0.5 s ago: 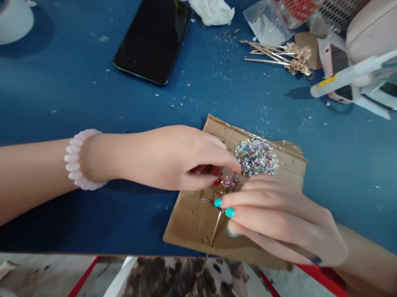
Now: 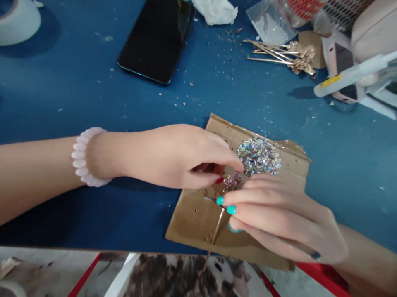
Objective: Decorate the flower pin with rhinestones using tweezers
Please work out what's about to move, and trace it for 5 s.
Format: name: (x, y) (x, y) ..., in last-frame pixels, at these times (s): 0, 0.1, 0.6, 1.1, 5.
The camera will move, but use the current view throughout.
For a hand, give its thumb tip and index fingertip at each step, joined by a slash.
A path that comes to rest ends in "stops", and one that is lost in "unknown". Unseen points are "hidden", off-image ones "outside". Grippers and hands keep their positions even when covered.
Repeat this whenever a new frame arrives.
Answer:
metal tweezers: (259, 225) (259, 225) (261, 227) (302, 239) hidden
right hand: (231, 216)/(235, 217) (232, 218)/(237, 218) (232, 215)/(235, 219) (263, 219)/(254, 222) unknown

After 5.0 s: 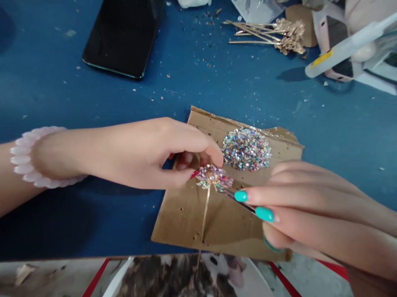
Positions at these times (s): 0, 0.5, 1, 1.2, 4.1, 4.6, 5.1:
gold flower pin with rhinestones: (212, 179) (203, 188) (205, 185) (206, 183) hidden hidden hidden
metal tweezers: hidden (312, 223) (317, 173) (305, 165) (336, 181) (338, 180) (357, 190)
left hand: (191, 166)/(223, 171) (183, 156)/(208, 176) (188, 159)/(209, 175) (187, 161)/(211, 175) unknown

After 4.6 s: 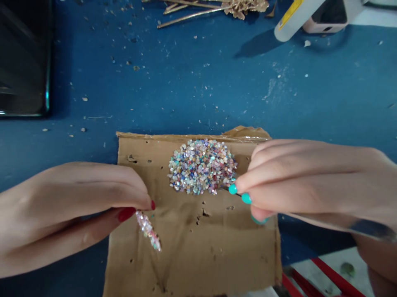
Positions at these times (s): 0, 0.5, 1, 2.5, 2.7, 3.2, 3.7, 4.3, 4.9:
gold flower pin with rhinestones: hidden hidden (156, 220) (155, 205) (154, 205) (154, 208) (154, 212) (154, 212) (158, 210)
metal tweezers: (301, 215) hidden hidden (269, 237) (270, 232) (282, 230) (272, 214) (273, 215) hidden

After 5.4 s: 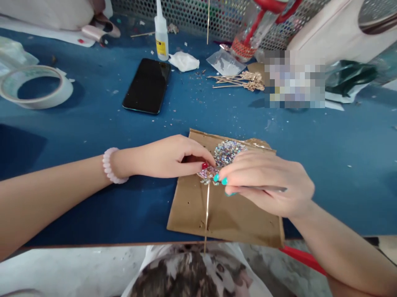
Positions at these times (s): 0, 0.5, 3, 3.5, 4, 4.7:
metal tweezers: (248, 186) (247, 188) hidden hidden (285, 149) (256, 148)

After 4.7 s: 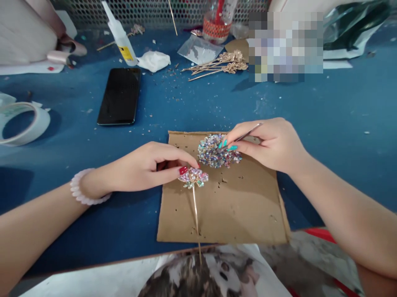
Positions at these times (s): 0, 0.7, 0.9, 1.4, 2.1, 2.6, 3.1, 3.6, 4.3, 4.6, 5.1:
metal tweezers: (239, 138) (239, 135) (246, 134) (241, 138) (241, 137) (238, 141) (241, 137) (240, 150) (243, 144) stops
right hand: (227, 143)/(226, 148) (230, 139)/(226, 142) (233, 140)/(231, 144) (229, 143)/(227, 146) (227, 142)/(225, 146) (225, 144)/(223, 149) (227, 141)/(224, 147) (226, 154)/(226, 161) (228, 149)/(230, 156) stops

